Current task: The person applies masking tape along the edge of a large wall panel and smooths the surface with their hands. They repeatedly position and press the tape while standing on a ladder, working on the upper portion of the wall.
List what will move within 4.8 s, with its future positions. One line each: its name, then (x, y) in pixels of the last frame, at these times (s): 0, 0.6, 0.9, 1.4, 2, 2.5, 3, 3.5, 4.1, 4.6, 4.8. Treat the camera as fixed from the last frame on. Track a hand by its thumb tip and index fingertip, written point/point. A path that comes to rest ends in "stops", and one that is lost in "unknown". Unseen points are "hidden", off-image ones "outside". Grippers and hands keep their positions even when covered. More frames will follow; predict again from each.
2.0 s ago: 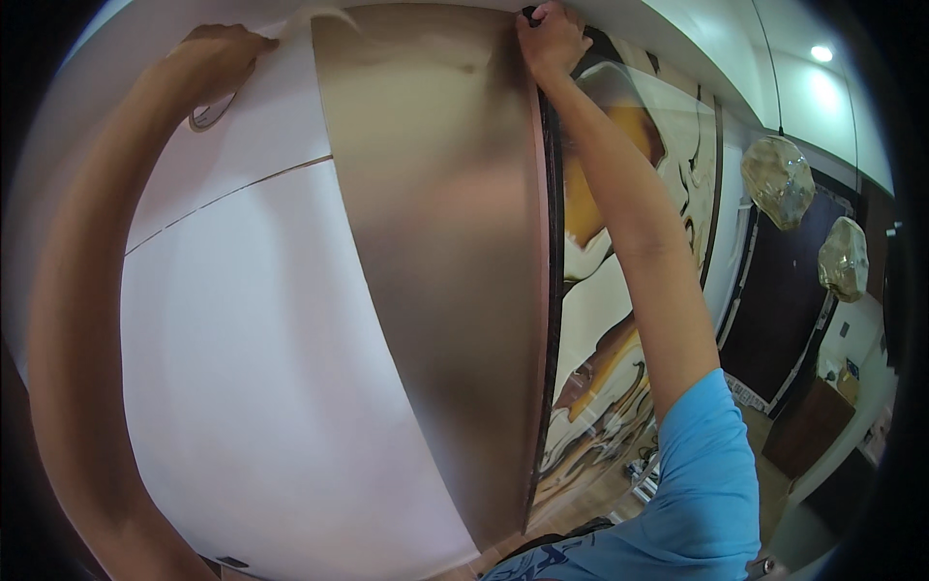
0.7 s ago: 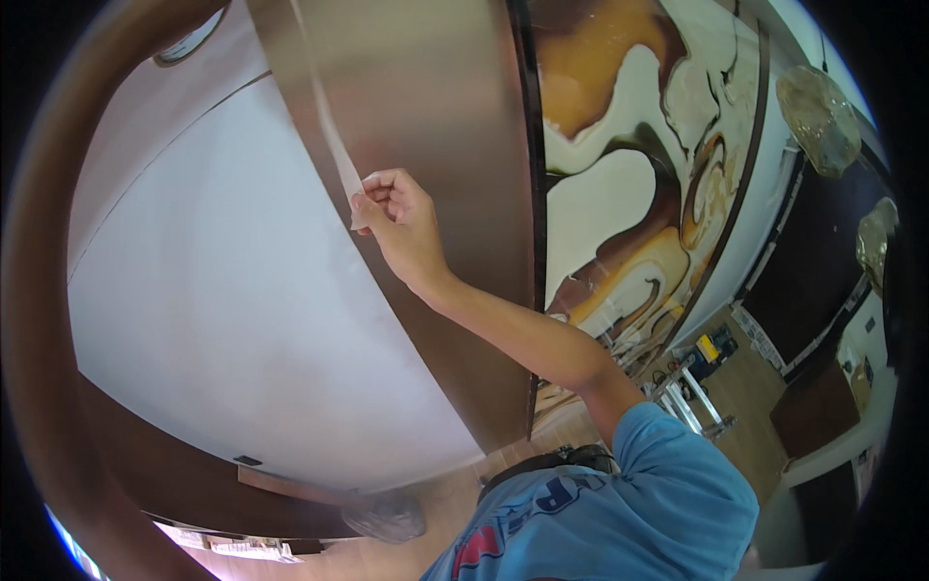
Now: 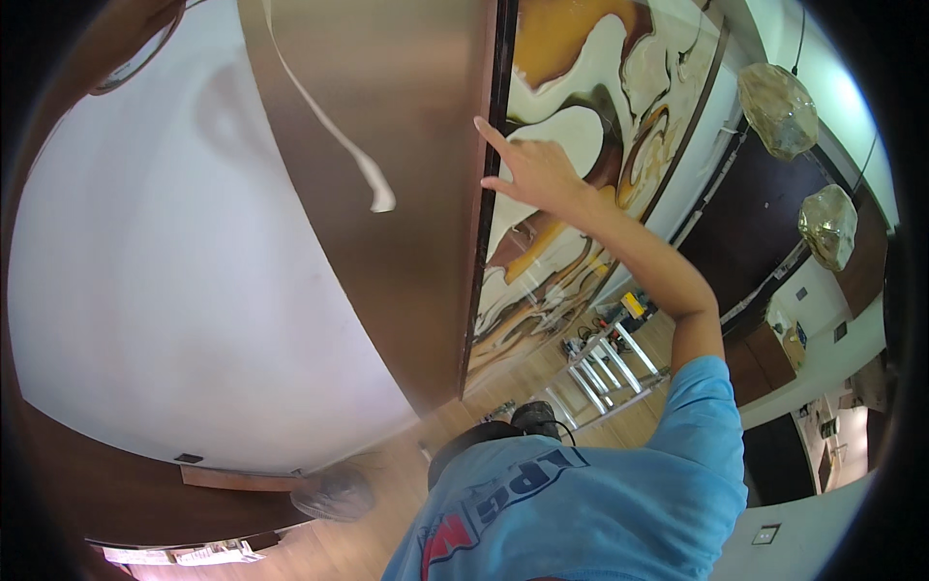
roll of masking tape: (139, 58) (142, 54) (168, 50) (232, 21) outside outside hidden hidden hidden hidden hidden
right hand: (485, 185)/(484, 119) (491, 167)/(487, 99) (488, 171)/(481, 109) (411, 232)/(426, 171) (464, 182)/(460, 176) outside outside outside outside stops

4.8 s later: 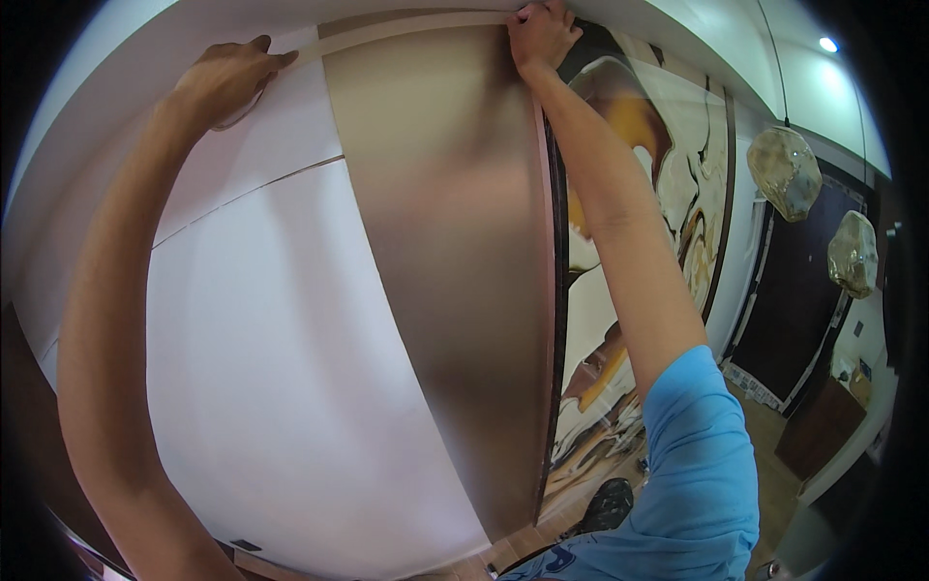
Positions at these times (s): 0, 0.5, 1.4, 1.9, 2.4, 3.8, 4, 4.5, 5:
roll of masking tape: (241, 106) (240, 103) (240, 97) (242, 97) (243, 97) (225, 87) (226, 87) (242, 75) (246, 70)
left hand: (255, 73)/(286, 53) (259, 68)/(281, 52) (258, 59)/(286, 39) (257, 61)/(282, 44) (249, 66)/(282, 44) (242, 55)/(282, 34) (241, 53)/(280, 35) stops
right hand: (514, 16)/(525, 15) (513, 15)/(526, 12) (518, 13)/(542, 5) (516, 14)/(551, 4) (517, 19)/(535, 8) (507, 27)/(514, 15) (507, 27)/(514, 15) (512, 37)/(515, 13) (513, 37)/(514, 10)

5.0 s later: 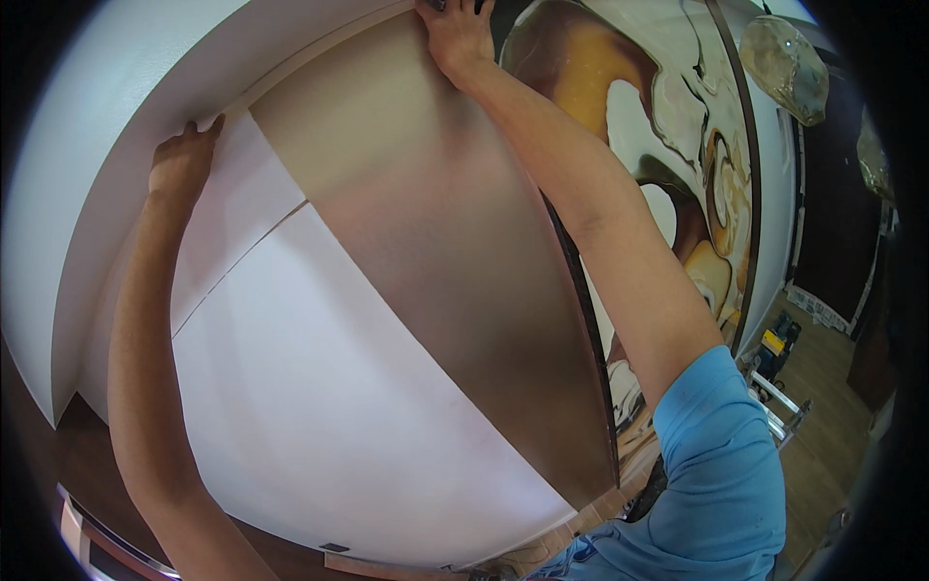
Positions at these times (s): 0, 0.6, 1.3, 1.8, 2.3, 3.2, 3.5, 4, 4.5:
roll of masking tape: (203, 157) (204, 156) (206, 156) (208, 155) (209, 156) (208, 156) (205, 156) (194, 178) (208, 157)
right hand: (434, 18)/outside (436, 18)/outside (415, 36)/(398, 9) stops

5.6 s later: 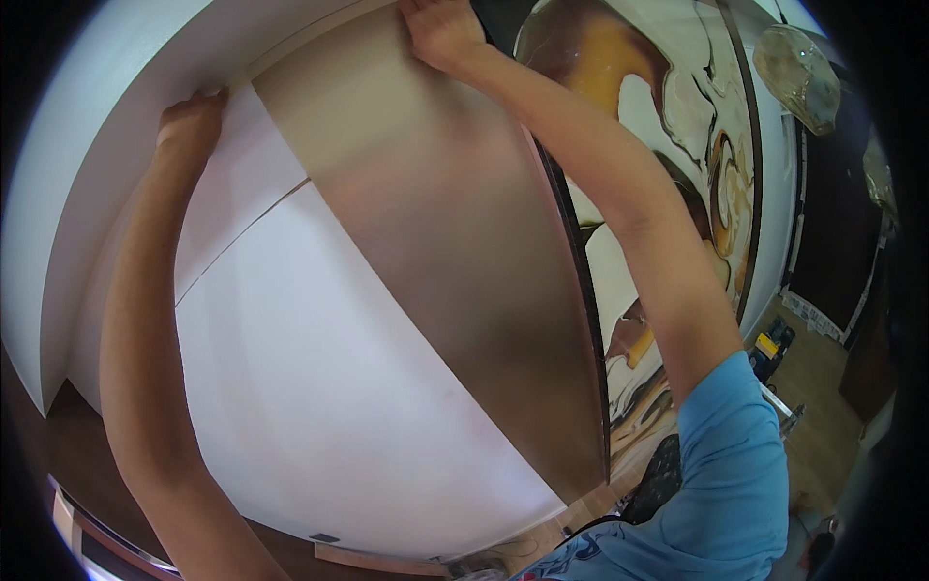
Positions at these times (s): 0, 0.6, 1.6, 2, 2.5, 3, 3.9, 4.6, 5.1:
left hand: (203, 117)/(225, 88) (208, 110)/(222, 90) (214, 111)/(224, 89) (223, 97)/(224, 89) (215, 108)/(221, 86) (220, 102)/(223, 89) (218, 106)/(224, 97) stops
right hand: (420, 22)/outside (283, 94)/(259, 80) (453, 17)/outside (457, 19)/outside (454, 1)/outside (451, 12)/outside (465, 10)/outside (424, 20)/outside (426, 15)/outside

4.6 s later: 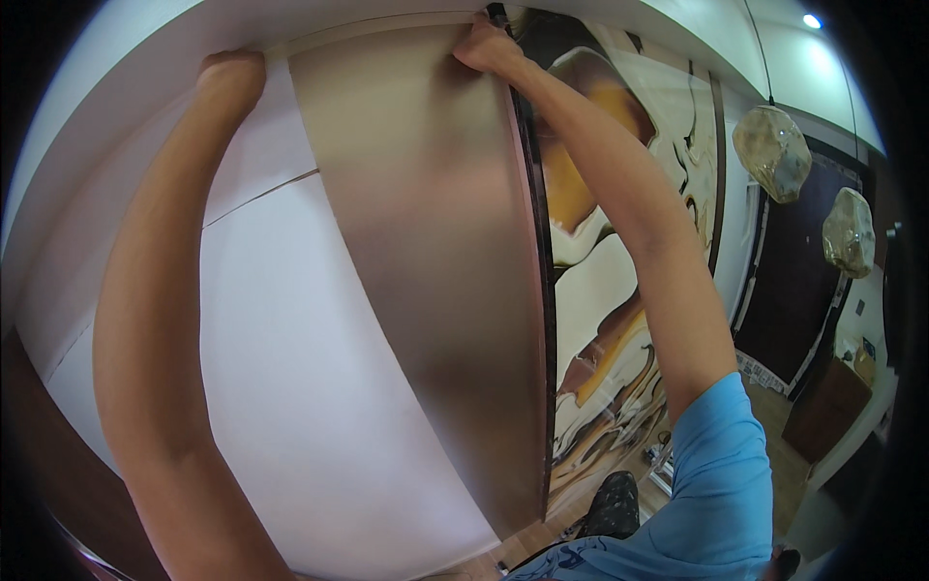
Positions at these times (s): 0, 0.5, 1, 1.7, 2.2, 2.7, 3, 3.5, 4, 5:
right hand: (452, 48)/(478, 19) (452, 44)/(473, 13) (458, 57)/(483, 17) (486, 19)/(493, 9) (486, 17)/(497, 13) (488, 11)/(495, 6) stops

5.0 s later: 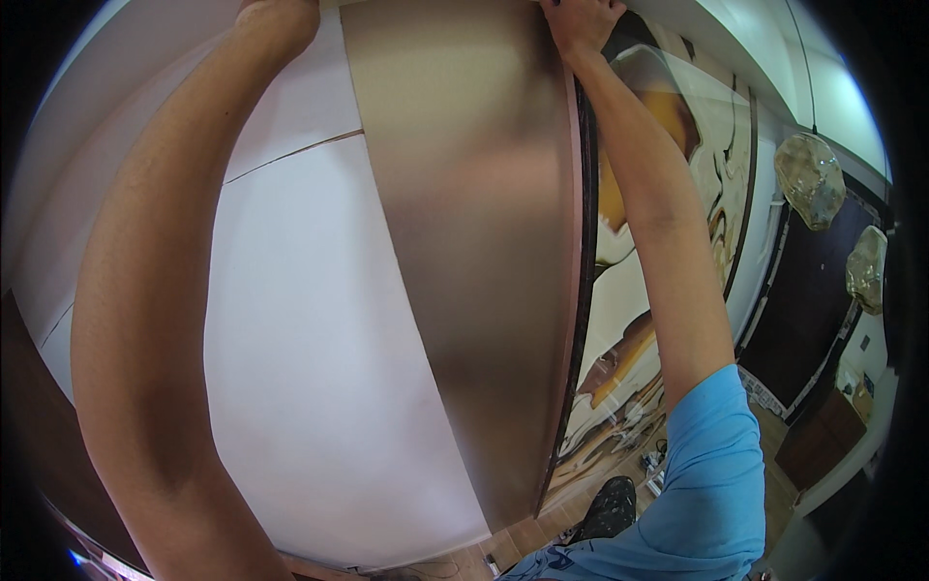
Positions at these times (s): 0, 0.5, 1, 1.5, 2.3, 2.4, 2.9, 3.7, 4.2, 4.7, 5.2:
roll of masking tape: hidden hidden hidden hidden hidden hidden hidden hidden (271, 63) (321, 89) (313, 158)
left hand: (283, 18)/(283, 16) (280, 18)/(279, 17) (268, 38)/(273, 30) (284, 18)/(283, 17) (283, 12)/(282, 13) (285, 8)/(285, 12) (287, 17)/(290, 17) (279, 26)/(295, 12) (282, 16)/outside (327, 57)/(392, 30) (326, 103)/(394, 66)
right hand: outside outside outside (546, 30)/(551, 5) (560, 27)/outside (566, 23)/outside (556, 21)/(563, 7) (565, 48)/(569, 36) (557, 74)/(563, 58) (520, 89)/(522, 68) (564, 129)/(566, 112)

